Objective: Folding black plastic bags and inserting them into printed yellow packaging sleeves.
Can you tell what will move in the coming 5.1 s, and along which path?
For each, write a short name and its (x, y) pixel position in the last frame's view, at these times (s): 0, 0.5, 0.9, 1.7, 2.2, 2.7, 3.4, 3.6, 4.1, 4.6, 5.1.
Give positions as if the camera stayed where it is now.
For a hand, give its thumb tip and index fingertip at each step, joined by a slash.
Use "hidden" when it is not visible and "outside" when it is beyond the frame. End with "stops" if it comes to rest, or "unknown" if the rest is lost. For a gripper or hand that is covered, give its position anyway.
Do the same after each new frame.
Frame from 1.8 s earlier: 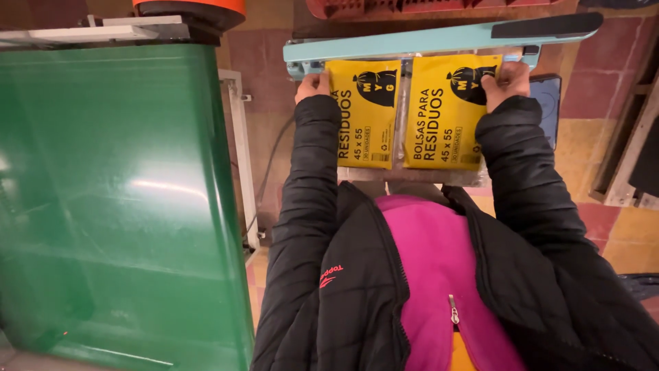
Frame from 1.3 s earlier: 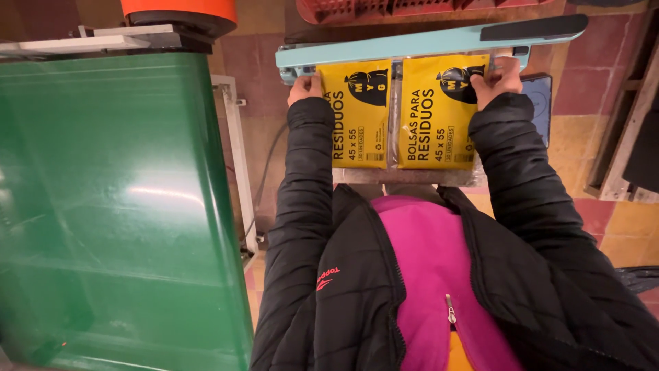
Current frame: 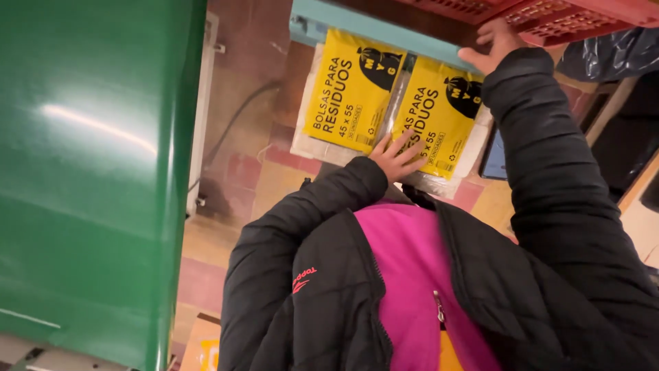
yellow printed bag packet: (353, 91) (353, 91) (353, 91) (359, 86) (361, 78) (353, 110) (413, 18) outside hidden hidden hidden
yellow printed bag packet: (439, 118) (439, 118) (439, 118) (439, 118) (429, 116) (430, 117) (441, 11) outside hidden hidden hidden
light blue heat sealer: (407, 39) (419, 36) (418, 37) (411, 36) (197, 137) stops
stack of black plastic bags: hidden hidden hidden hidden (54, 117) (54, 117) (54, 117) (54, 117) (54, 117) (79, 149) (45, 152)
left hand: (408, 168)/(424, 153) (401, 169)/(414, 159) (397, 161)/(403, 153) (345, 92)/(315, 70) (341, 80)/(319, 68) (337, 116)/(335, 99) (343, 94)/(306, 42) (268, 122)/(226, 91) (215, 196)/(178, 189) (174, 204)/(169, 201) (105, 213)/(107, 203)
right hand: (466, 52)/(484, 27) (470, 46)/(484, 22) (473, 44)/(483, 19) (467, 41)/(476, 18) (495, 68)/(486, 76) (448, 110)/(453, 97) (445, 42)/(451, 9) outside outside (232, 118)/(201, 87) (127, 110)/(120, 99)

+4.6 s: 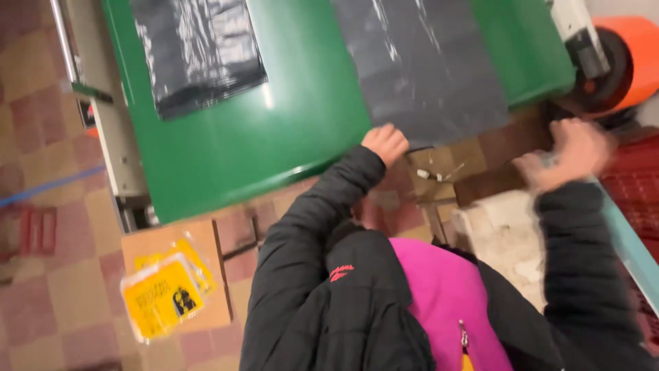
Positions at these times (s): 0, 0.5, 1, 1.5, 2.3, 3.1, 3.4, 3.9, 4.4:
stack of black plastic bags: (422, 62) (395, 36) (392, 35) (394, 26) (404, 52) (415, 69) (421, 70) (397, 61) (397, 61)
stack of black plastic bags: (201, 52) (201, 52) (201, 52) (201, 52) (201, 52) (201, 52) (201, 52) (201, 52) (199, 15)
left hand: (399, 148)/(402, 144) (378, 103)/(380, 99) (340, 62)/(339, 64) (343, 60)/(337, 79) (342, 52)/(337, 52) (392, 71)/(390, 86) (381, 63)/(370, 57) (231, 69)/(192, 54) (196, 111)/(175, 91)
right hand: (524, 160)/(550, 130) (485, 85)/(489, 76) outside outside (452, 78)/(444, 63) (422, 112)/(419, 115) (457, 88)/(456, 88) (280, 39)/(286, 64) (254, 71)/(272, 77)

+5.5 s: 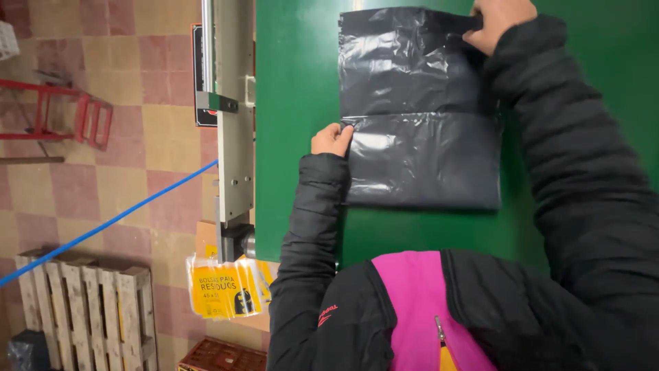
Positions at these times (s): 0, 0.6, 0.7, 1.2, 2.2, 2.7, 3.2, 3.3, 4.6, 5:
stack of black plastic bags: (420, 111) (416, 161) (414, 160) (415, 162) (444, 193) (435, 179) (453, 171) (443, 179) (403, 231) (415, 218)
yellow printed packaging sleeve: (224, 289) (224, 289) (224, 289) (224, 289) (224, 289) (230, 280) (242, 264) (237, 267) (331, 149) (332, 138)
left hand: (350, 127)/(341, 139) (337, 117)/(333, 116) (394, 142)/(389, 123) (368, 202)/(362, 163) (414, 168)/(400, 156) (270, 279)/(266, 281) (258, 284)/(256, 284) (230, 292)/(233, 288) (384, 200)/(376, 181) (375, 207)/(373, 186)
right hand: (466, 45)/(479, 25) (452, 213)/(455, 180) (422, 173)/(425, 137) (447, 174)/(454, 145) (497, 192)/(518, 176) (457, 173)/(465, 172) (463, 165)/(462, 164) (452, 178)/(454, 170) (420, 230)/(413, 210) (438, 211)/(429, 190)

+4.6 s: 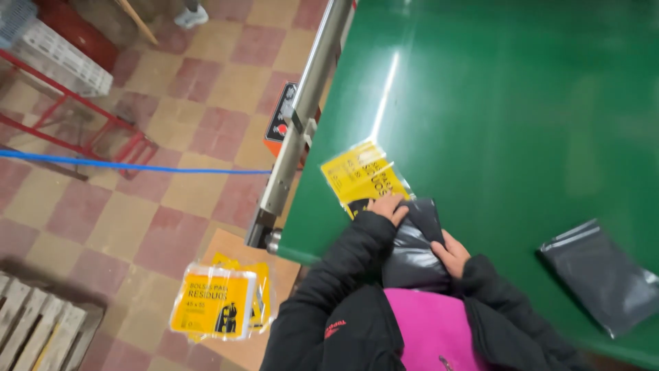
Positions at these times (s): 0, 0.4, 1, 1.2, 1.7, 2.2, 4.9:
stack of black plastic bags: (600, 278) (600, 278) (600, 278) (600, 278) (600, 278) (600, 278) (568, 264)
stack of black plastic bags: (417, 245) (427, 238) (407, 257) (403, 254) (399, 251) (377, 236) hidden
yellow printed packaging sleeve: (362, 180) (363, 170) (374, 177) (371, 175) (357, 176) (364, 171) (374, 207)
yellow printed packaging sleeve: (213, 302) (213, 302) (213, 302) (213, 302) (213, 302) (213, 302) (223, 262)
left hand: (406, 210)/(401, 196) (399, 213)/(398, 200) (406, 208)/(404, 204) (403, 210)/(404, 206) (396, 211)/(395, 207) (337, 208)/(329, 205) (225, 255)/(224, 249)
right hand: (432, 243)/(427, 229) (446, 236)/(439, 223) (417, 252)/(415, 235) (411, 245)/(411, 225) (405, 233)/(409, 216) (399, 200)/(398, 204) (557, 257)/(561, 242)

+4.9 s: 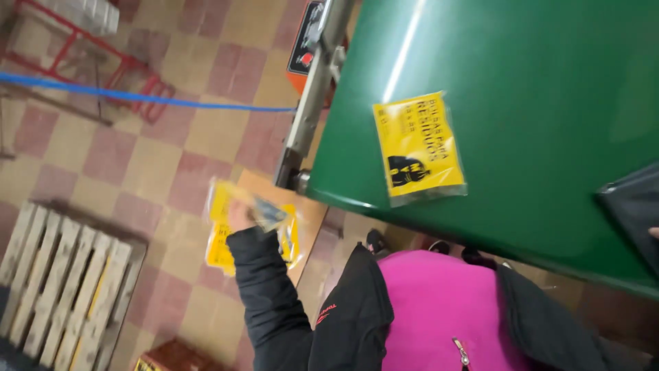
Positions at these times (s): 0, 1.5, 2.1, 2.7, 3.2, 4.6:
stack of black plastic bags: (635, 216) (536, 226) (522, 223) hidden hidden hidden
yellow printed packaging sleeve: (419, 147) (419, 147) (419, 147) (419, 147) (419, 147) (401, 159)
yellow printed packaging sleeve: (250, 209) (536, 130) (530, 133) (503, 207) (457, 116) (396, 153)
left hand: (251, 202)/(250, 196) (539, 193)/(548, 170) (531, 198)/(526, 185) (455, 239)/(456, 234) (388, 139)/(395, 122) (412, 183)/(390, 132)
right hand: (622, 209)/(628, 192) (540, 236)/(553, 214) (540, 201)/(547, 204) (529, 261)/(529, 262) (526, 124)/(525, 131) (434, 159)/(436, 158)

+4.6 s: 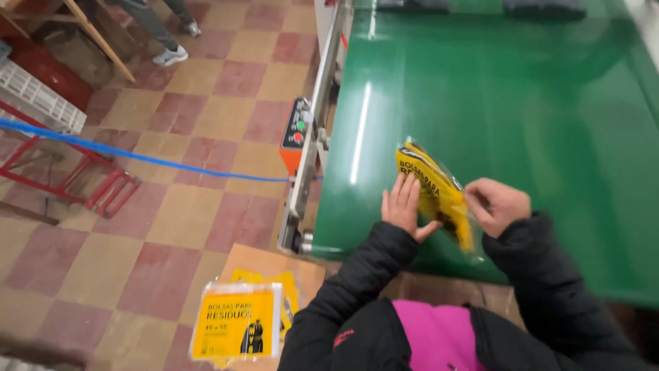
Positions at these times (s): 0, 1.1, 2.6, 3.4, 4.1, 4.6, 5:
yellow printed packaging sleeve: (432, 201) outside outside outside outside stops
yellow printed packaging sleeve: (438, 191) outside outside outside outside stops
left hand: (438, 225)/(413, 182) outside outside outside outside outside outside
right hand: (467, 194)/(467, 193) outside outside outside outside outside outside

